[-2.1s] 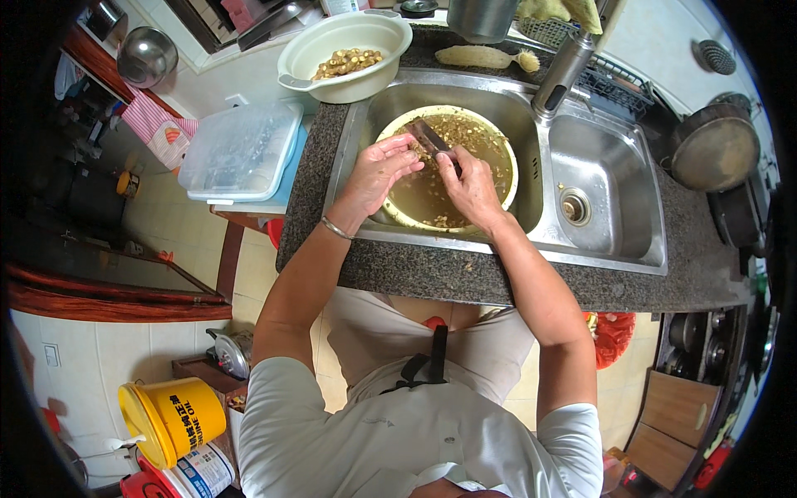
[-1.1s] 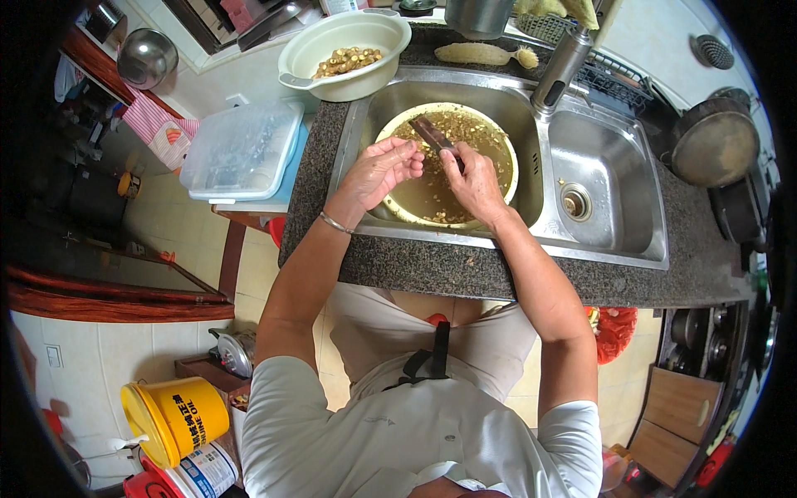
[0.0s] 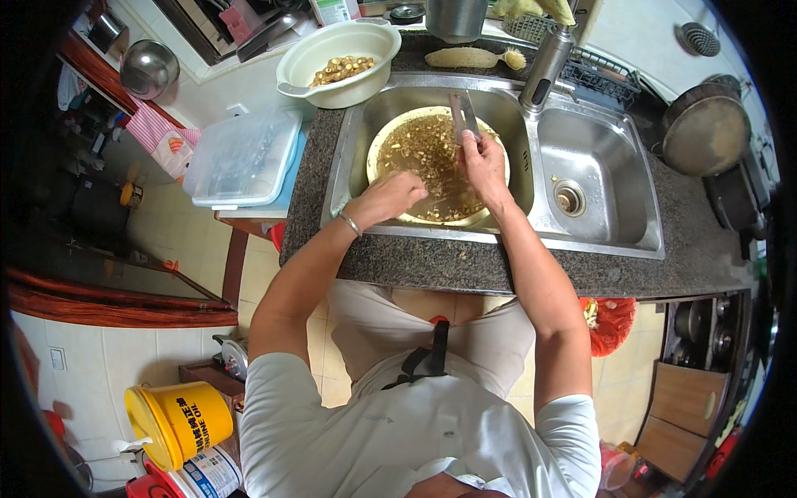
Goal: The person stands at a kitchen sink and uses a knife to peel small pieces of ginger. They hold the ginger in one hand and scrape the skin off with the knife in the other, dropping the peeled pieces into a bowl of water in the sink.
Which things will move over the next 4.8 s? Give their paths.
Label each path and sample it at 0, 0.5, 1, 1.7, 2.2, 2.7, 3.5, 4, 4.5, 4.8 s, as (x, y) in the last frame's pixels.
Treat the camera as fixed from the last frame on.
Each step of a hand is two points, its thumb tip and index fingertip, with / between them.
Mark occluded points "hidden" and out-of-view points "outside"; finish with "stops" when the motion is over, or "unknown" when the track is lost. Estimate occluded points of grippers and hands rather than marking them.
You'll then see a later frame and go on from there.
metal peeling knife: (468, 127) (482, 117) (482, 117) (479, 117) (462, 125) (453, 128) (446, 128) (439, 139) (457, 144) (459, 142)
knobbly ginger clump: hidden hidden hidden (424, 186) (416, 158) (431, 154) (423, 143) (419, 138) (433, 140) (435, 139)
left hand: (426, 194)/(417, 195) (422, 175)/(422, 150) (421, 180)/(419, 175) (441, 179)/(441, 175) (418, 140)/(418, 132) (424, 135)/(428, 132) (414, 159)/(411, 143) (410, 156)/(406, 142) (424, 158)/(419, 143) (429, 160)/(424, 140)
right hand: (465, 134)/(460, 145) (476, 125)/(469, 138) (477, 123)/(472, 135) (473, 122)/(467, 135) (457, 132)/(454, 143) (437, 141)/(441, 138) (429, 137)/(437, 132) (423, 147)/(434, 142) (437, 142)/(441, 139) (445, 138)/(446, 140)

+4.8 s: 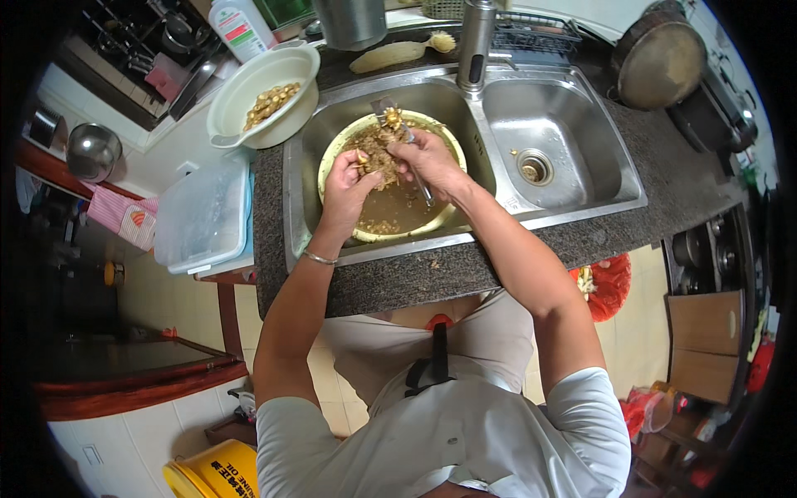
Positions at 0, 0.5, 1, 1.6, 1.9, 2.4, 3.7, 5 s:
metal peeling knife: (405, 147) (412, 132) (413, 133) (409, 134) (404, 137) (404, 143) (409, 152) (410, 153)

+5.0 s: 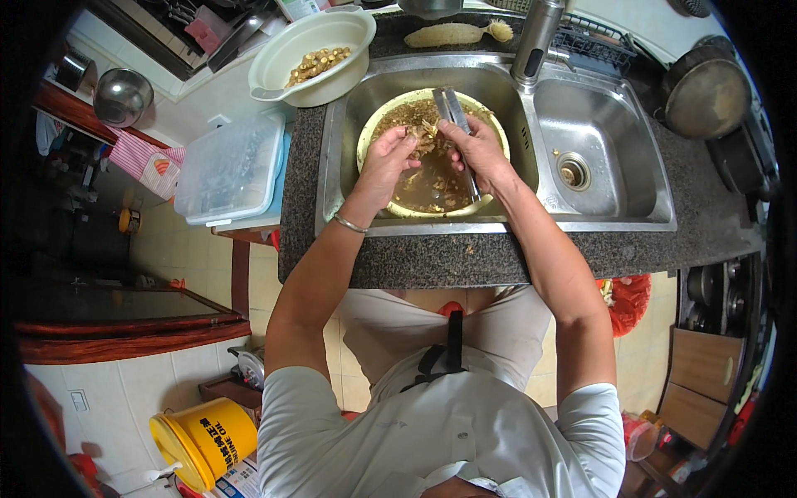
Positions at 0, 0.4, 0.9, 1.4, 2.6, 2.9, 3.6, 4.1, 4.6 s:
left hand: (413, 139)/(417, 132) (413, 140)/(425, 132) (408, 133)/(409, 124) (414, 139)/(416, 128) (416, 136)/(421, 122) (417, 135)/(422, 122) (417, 137)/(415, 122) (407, 128)/(403, 117) (411, 134)/(407, 122)

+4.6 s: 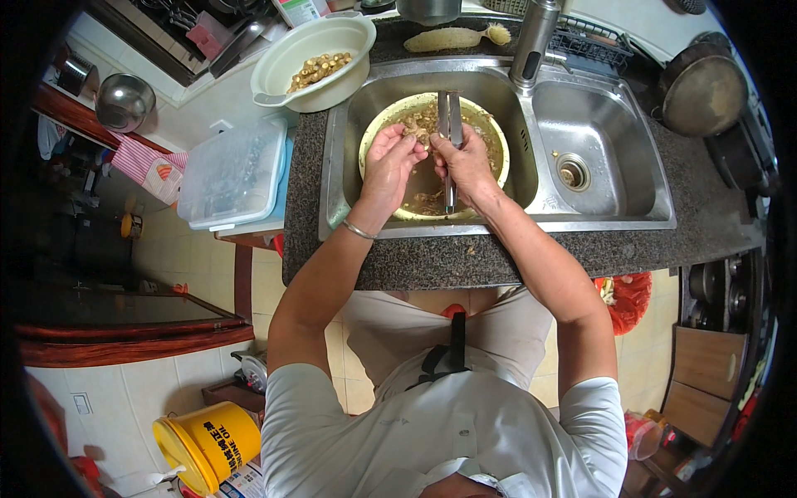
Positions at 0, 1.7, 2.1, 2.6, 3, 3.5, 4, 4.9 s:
metal peeling knife: (451, 141) (441, 130) (428, 128) (423, 122) (440, 118) (442, 119) (430, 121) (439, 112)
knobbly ginger clump: (418, 136) (419, 138) (429, 148) (415, 141) (417, 137) (419, 138) (418, 135) (410, 134)
left hand: (410, 137)/(406, 126) (406, 135)/(414, 125) (415, 142)/(425, 134) (401, 136)/(414, 128) (405, 134)/(416, 120) (408, 139)/(415, 119) (409, 140)/(415, 126) (402, 136)/(411, 124)
right hand: (434, 136)/(438, 137) (445, 147)/(443, 126) (447, 155)/(442, 120) (450, 147)/(441, 109) (454, 141)/(450, 110) (452, 141)/(449, 114) (448, 150)/(445, 119) (453, 143)/(449, 113)

